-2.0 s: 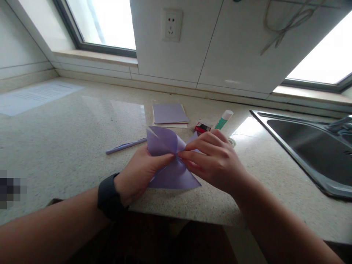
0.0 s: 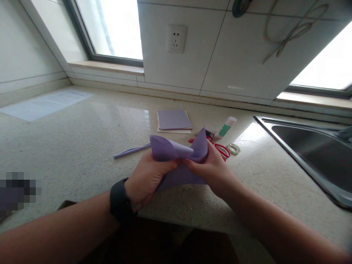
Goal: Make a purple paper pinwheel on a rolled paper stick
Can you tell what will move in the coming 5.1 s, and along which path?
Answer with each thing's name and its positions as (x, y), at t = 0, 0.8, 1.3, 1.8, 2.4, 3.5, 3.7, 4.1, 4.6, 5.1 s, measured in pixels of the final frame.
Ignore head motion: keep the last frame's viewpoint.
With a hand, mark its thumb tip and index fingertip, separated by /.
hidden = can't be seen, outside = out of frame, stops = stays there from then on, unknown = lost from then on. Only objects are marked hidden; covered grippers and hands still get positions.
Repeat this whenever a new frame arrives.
purple paper pinwheel: (180, 158) (183, 159) (189, 155) (191, 156) (188, 159) (185, 161) stops
left hand: (185, 161)/(186, 151) (185, 160)/(184, 150) (174, 146)/(173, 143) (171, 151)/(176, 151) (183, 151)/(177, 148) (184, 157)/(172, 150) (184, 158)/(172, 150) (184, 158)/(170, 150) stops
right hand: (182, 161)/(190, 143) (186, 158)/(193, 146) (193, 151)/(195, 142) (193, 151)/(195, 143) (189, 156)/(194, 148) (186, 158)/(190, 151) (186, 158)/(189, 150) (185, 158)/(187, 150) (184, 159)/(187, 151) (183, 155)/(188, 151)

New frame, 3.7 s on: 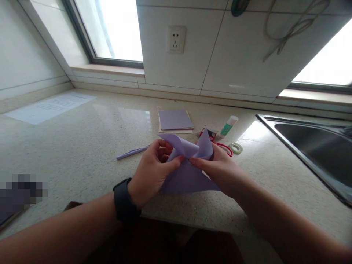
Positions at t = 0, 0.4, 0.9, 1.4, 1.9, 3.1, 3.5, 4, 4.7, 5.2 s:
purple paper pinwheel: (186, 161) (187, 161) (186, 161) (185, 159) (185, 159) (187, 162) (185, 160) (179, 150) (183, 152) (184, 151)
left hand: (187, 158)/(174, 150) (186, 158)/(172, 150) (185, 158)/(171, 149) (185, 158)/(172, 148) (184, 158)/(170, 148) (192, 169)/(196, 161) (191, 164)/(194, 159) (180, 150)/(179, 145) (186, 153)/(187, 148) (186, 153)/(188, 148)
right hand: (188, 158)/(191, 150) (187, 158)/(189, 150) (186, 159)/(189, 151) (185, 155)/(190, 151) (185, 156)/(189, 151) (187, 164)/(192, 151) (187, 159)/(193, 144) (184, 181)/(182, 184) (190, 159)/(188, 153) (189, 157)/(187, 153)

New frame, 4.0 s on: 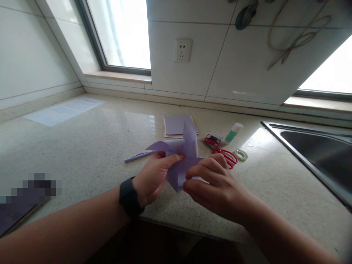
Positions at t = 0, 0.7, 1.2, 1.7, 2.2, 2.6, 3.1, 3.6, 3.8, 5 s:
purple paper pinwheel: (185, 155) (189, 157) (190, 157) (189, 157) (189, 157) (189, 156) (188, 157) (192, 160) (194, 163) (209, 154)
rolled purple paper stick: (142, 155) (142, 155) (142, 155) (142, 155) (142, 155) (142, 155) (142, 155) (142, 155) (142, 155) (156, 152)
left hand: (187, 155)/(186, 151) (193, 159)/(194, 154) (193, 159)/(194, 154) (193, 157)/(194, 153) (192, 157)/(194, 153) (192, 158)/(193, 153) (192, 158)/(194, 153) (194, 162)/(195, 158) (198, 166)/(199, 160) (165, 151)/(166, 146)
right hand: (190, 186)/(188, 189) (196, 165)/(194, 159) (195, 163)/(194, 159) (194, 164)/(193, 160) (193, 165)/(191, 159) (192, 166)/(189, 161) (191, 167)/(189, 163) (195, 163)/(207, 142) (196, 168)/(199, 148) (213, 154)/(212, 141)

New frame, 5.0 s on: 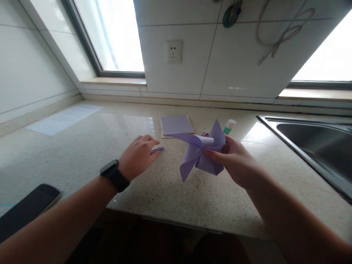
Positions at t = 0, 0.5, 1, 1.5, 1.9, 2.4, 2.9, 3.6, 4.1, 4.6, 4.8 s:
purple paper pinwheel: (201, 151) (201, 149) (197, 152) (192, 154) (193, 153) (193, 156) (193, 159) (190, 158) (184, 154) (177, 148) (180, 151)
rolled purple paper stick: (151, 153) (156, 161) (176, 182) (180, 189) (187, 185) (190, 187) (187, 190) (183, 191) (177, 183) (172, 177) (173, 180)
left hand: (161, 151)/(162, 146) (171, 148)/(172, 149) (188, 156)/(191, 158) (194, 162)/(196, 159) (191, 159)/(194, 161) (195, 161)/(196, 162) (196, 163)/(196, 159) (195, 162)/(196, 158) (187, 154)/(186, 152) (180, 148)/(178, 146) (182, 150)/(181, 149)
right hand: (205, 151)/(204, 138) (205, 151)/(203, 136) (200, 154)/(200, 141) (193, 156)/(194, 143) (192, 156)/(193, 147) (192, 160)/(191, 148) (192, 163)/(191, 151) (192, 165)/(191, 147) (214, 148)/(214, 147) (205, 164)/(204, 164) (205, 166)/(202, 166)

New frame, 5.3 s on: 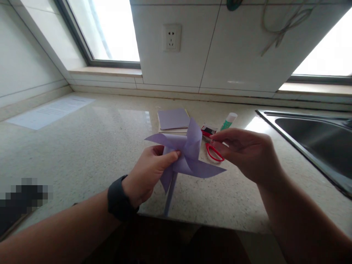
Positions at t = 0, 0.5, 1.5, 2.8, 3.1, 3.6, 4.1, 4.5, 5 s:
purple paper pinwheel: (182, 153) (184, 153) (186, 154) (188, 154) (187, 154) (188, 155) (191, 156) (193, 156) (197, 163)
rolled purple paper stick: (173, 184) (174, 185) (176, 187) (178, 195) (177, 199) (175, 200) (173, 200) (175, 199) hidden
small metal thumbtack: (211, 140) (195, 151) (191, 157) (194, 160) (194, 158) hidden hidden hidden hidden
left hand: (185, 152)/(184, 151) (188, 153)/(188, 153) (192, 158)/(193, 156) (193, 163)/(189, 169) (193, 165)/(190, 164) (188, 164)/(190, 164) (190, 164)/(192, 154) (192, 167)/(195, 156) (198, 177)/(200, 164)
right hand: (212, 146)/(211, 140) (202, 159)/(193, 152) (196, 158)/(194, 162) (196, 158)/(196, 164) (195, 157)/(196, 163) (193, 156)/(188, 156) (192, 155)/(190, 157) (194, 157)/(191, 160) (199, 160)/(198, 164)

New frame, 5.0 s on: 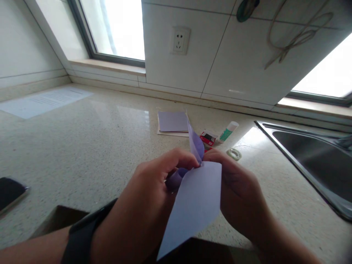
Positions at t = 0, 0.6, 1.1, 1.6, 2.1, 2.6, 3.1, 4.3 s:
purple paper pinwheel: (198, 173) (199, 172) (202, 176) (202, 176) (202, 177) (191, 166) (191, 165) (185, 178)
rolled purple paper stick: hidden hidden hidden hidden hidden (191, 217) (196, 207) (199, 218)
left hand: (199, 189)/(202, 174) (201, 186)/(203, 167) (204, 193)/(206, 172) (205, 198)/(208, 175) (206, 195)/(207, 175) (196, 170)/(194, 166) (197, 162)/(194, 167) (182, 178)/(187, 174)
right hand: (200, 169)/(200, 174) (207, 173)/(201, 169) (209, 174)/(202, 170) (213, 176)/(205, 172) (212, 180)/(205, 172) (198, 165)/(202, 163) (199, 163)/(204, 156) (188, 173)/(187, 178)

